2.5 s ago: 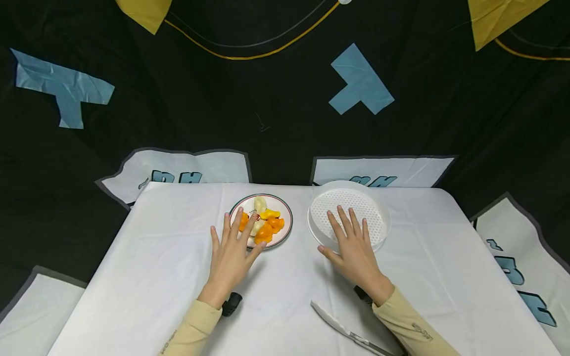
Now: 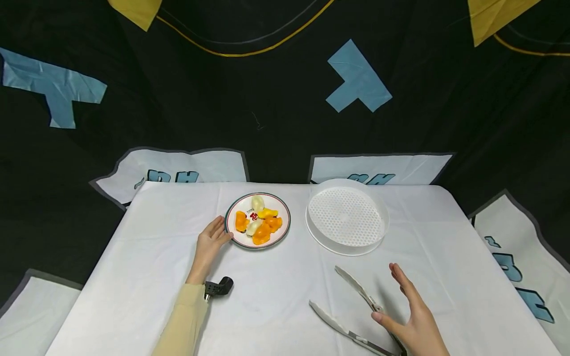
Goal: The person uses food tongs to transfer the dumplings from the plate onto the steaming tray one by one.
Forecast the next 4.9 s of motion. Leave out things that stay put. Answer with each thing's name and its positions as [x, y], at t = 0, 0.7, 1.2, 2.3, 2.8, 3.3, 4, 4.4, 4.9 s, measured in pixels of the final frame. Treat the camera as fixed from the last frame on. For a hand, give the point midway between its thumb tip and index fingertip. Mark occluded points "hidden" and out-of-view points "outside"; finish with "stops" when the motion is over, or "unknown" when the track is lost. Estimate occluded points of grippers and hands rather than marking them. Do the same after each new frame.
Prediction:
metal food tongs: [364, 320] [364, 320] [364, 320] [356, 309] [340, 283] [323, 263] [306, 250] [302, 248] [298, 247]
right hand: [374, 285] [361, 314] [359, 317] [350, 306] [333, 280] [314, 258] [297, 247] [292, 245] [289, 243]

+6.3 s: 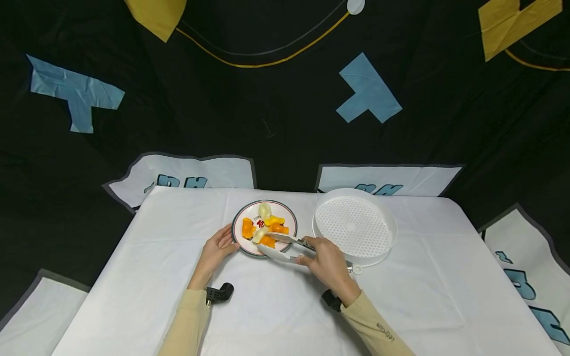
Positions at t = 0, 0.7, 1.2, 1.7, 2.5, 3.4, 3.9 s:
metal food tongs: [302, 253] [303, 253] [303, 252] [303, 253] [304, 247] [306, 242] [318, 230]
orange dumpling: [268, 241] [268, 241] [268, 241] [269, 241] [272, 236] [274, 229] [270, 234]
right hand: [292, 247] [294, 249] [293, 248] [292, 247] [294, 243] [296, 238] [309, 228]

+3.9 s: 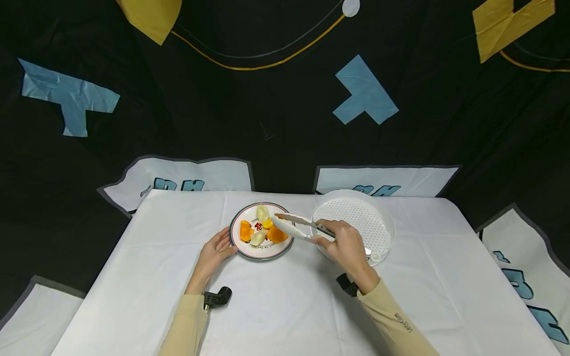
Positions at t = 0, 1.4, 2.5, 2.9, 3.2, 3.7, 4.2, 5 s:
metal food tongs: [316, 232] [315, 241] [316, 238] [313, 239] [314, 239] [328, 228] [361, 221] [386, 222]
orange dumpling: [281, 234] [281, 234] [281, 234] [280, 232] [281, 231] [293, 216] [325, 205] [353, 205]
right hand: [307, 230] [307, 238] [307, 233] [303, 234] [304, 234] [322, 225] [353, 219] [379, 219]

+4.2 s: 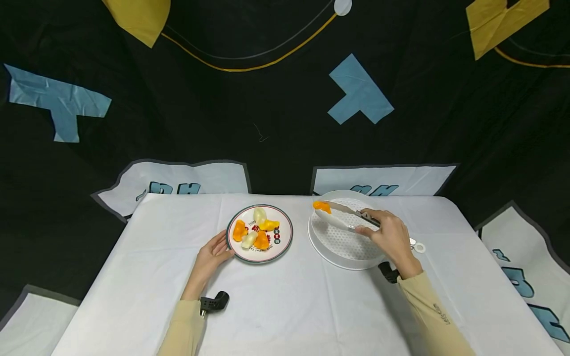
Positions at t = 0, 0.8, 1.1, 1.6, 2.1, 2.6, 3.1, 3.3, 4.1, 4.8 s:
metal food tongs: [359, 222] [384, 222] [386, 222] [385, 223] [369, 226] [333, 235] [304, 245] [299, 249] [294, 250] [299, 244]
orange dumpling: [322, 207] [350, 205] [353, 206] [351, 214] stops
right hand: [350, 219] [376, 219] [379, 219] [378, 220] [360, 222] [325, 231] [296, 244] [290, 246] [286, 247] [291, 241]

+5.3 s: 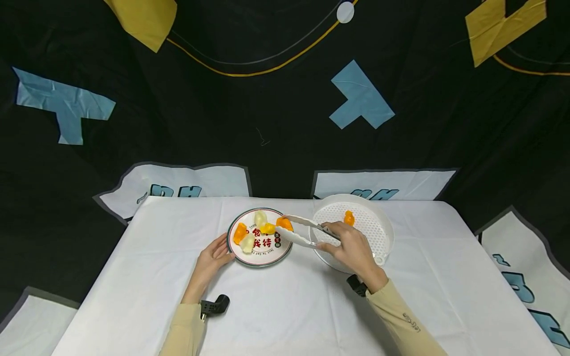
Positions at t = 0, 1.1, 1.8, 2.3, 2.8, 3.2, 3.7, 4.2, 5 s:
metal food tongs: [320, 236] [388, 237] [390, 239] [367, 236] [325, 238] [309, 239] [302, 235] [300, 236] [304, 234]
orange dumpling: [284, 224] [356, 220] [358, 225] stops
right hand: [312, 235] [380, 236] [384, 235] [358, 233] [318, 236] [302, 236] [295, 231] [291, 231] [297, 231]

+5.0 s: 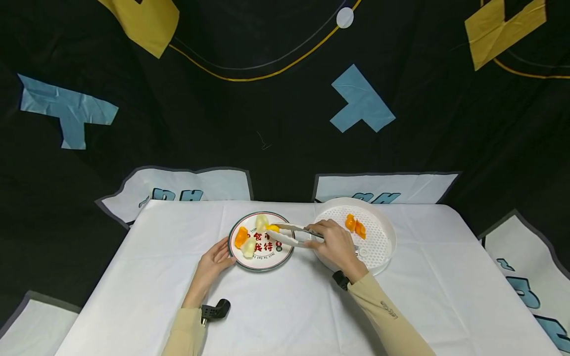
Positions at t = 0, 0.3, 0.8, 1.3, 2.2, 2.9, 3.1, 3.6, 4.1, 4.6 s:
metal food tongs: [305, 237] [315, 234] [348, 230] [364, 230] [363, 232] [344, 233] [331, 235] [297, 253] [284, 257] [281, 257]
yellow dumpling: [273, 228] [279, 223] [312, 214] [331, 214] [330, 218] [328, 223] stops
right hand: [298, 235] [307, 233] [340, 228] [355, 228] [354, 229] [335, 231] [322, 233] [289, 249] [276, 254] [273, 254]

